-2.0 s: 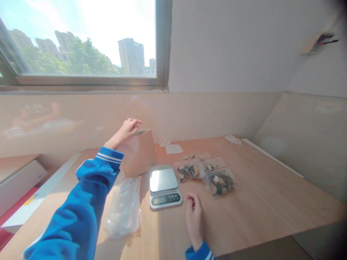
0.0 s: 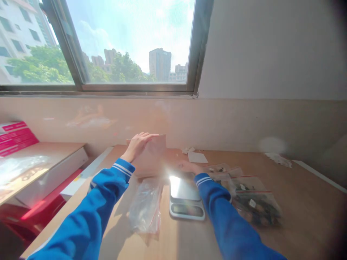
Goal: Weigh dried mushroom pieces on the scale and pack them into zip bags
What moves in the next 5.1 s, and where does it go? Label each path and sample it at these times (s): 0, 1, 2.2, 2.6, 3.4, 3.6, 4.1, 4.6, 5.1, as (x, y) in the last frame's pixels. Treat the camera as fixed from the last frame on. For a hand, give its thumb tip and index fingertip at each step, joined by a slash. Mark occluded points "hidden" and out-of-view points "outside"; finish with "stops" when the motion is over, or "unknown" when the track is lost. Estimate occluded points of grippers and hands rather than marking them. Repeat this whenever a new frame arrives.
clear zip bag of dried mushrooms: (221, 181) (221, 181) (221, 181) (216, 192) (226, 198) (227, 200) (235, 231) (157, 254) outside
left hand: (149, 141)/(158, 136) (155, 143)/(153, 135) (147, 156)/(148, 143) (144, 159)/(144, 144) (146, 193)/(142, 190) (136, 186)/(134, 180) (160, 203)/(156, 195) (152, 210)/(157, 197) (165, 209)/(168, 217)

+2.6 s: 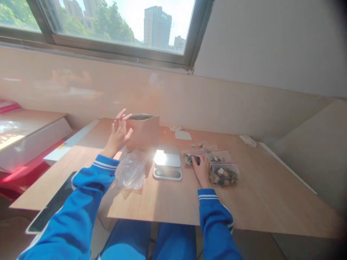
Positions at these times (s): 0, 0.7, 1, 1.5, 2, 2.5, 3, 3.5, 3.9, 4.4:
clear zip bag of dried mushrooms: (194, 159) (202, 163) (202, 164) (204, 184) (136, 195) (138, 200) (143, 205) (139, 201) (144, 199) (162, 200)
left hand: (132, 130)/(132, 115) (134, 161)/(130, 159) (124, 155)/(122, 150) (146, 169)/(143, 163) (138, 170)/(143, 162) (150, 168)/(151, 174) (156, 176)/(162, 180) (154, 174)/(156, 180) (156, 174)/(157, 178) (146, 172)/(143, 181)
right hand: (194, 157)/(195, 157) (205, 157)/(201, 156) (205, 158)/(202, 156) (205, 169)/(205, 166) (155, 170)/(151, 170) (156, 174)/(152, 175) (162, 174)/(159, 173) (157, 181)/(151, 180) (158, 179)/(153, 178) (183, 172)/(181, 171)

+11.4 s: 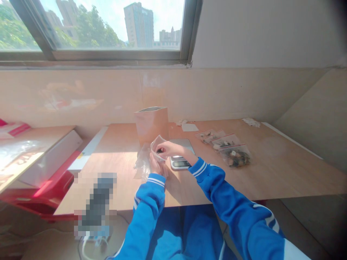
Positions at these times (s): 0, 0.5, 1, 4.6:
handful of dried mushroom pieces: (160, 150) (157, 104) (152, 106) hidden
left hand: (153, 151)/(159, 147) (151, 149)/(157, 145) (151, 148)/(157, 145) (154, 150)/(153, 152)
right hand: (158, 156)/(156, 155) (157, 104)/(157, 102) (154, 105)/(151, 105) (168, 130)/(168, 135)

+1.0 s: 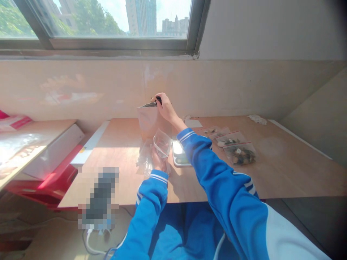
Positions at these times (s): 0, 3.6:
left hand: (154, 144)/(160, 141) (157, 146)/(156, 148)
right hand: (158, 99)/(155, 99) (173, 126)/(172, 131)

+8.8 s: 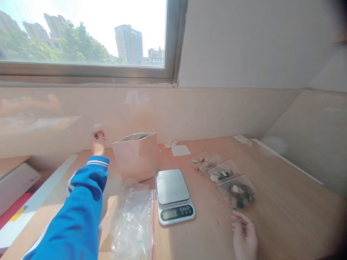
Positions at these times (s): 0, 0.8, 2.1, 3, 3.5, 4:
clear zip bag of dried mushrooms: (238, 193) (238, 193) (242, 199) (178, 259) (171, 251) (157, 219)
right hand: (235, 219)/(236, 214) (230, 213)/(231, 205) (247, 214)/(241, 203) outside (194, 255)/(176, 246) (166, 235)/(164, 241)

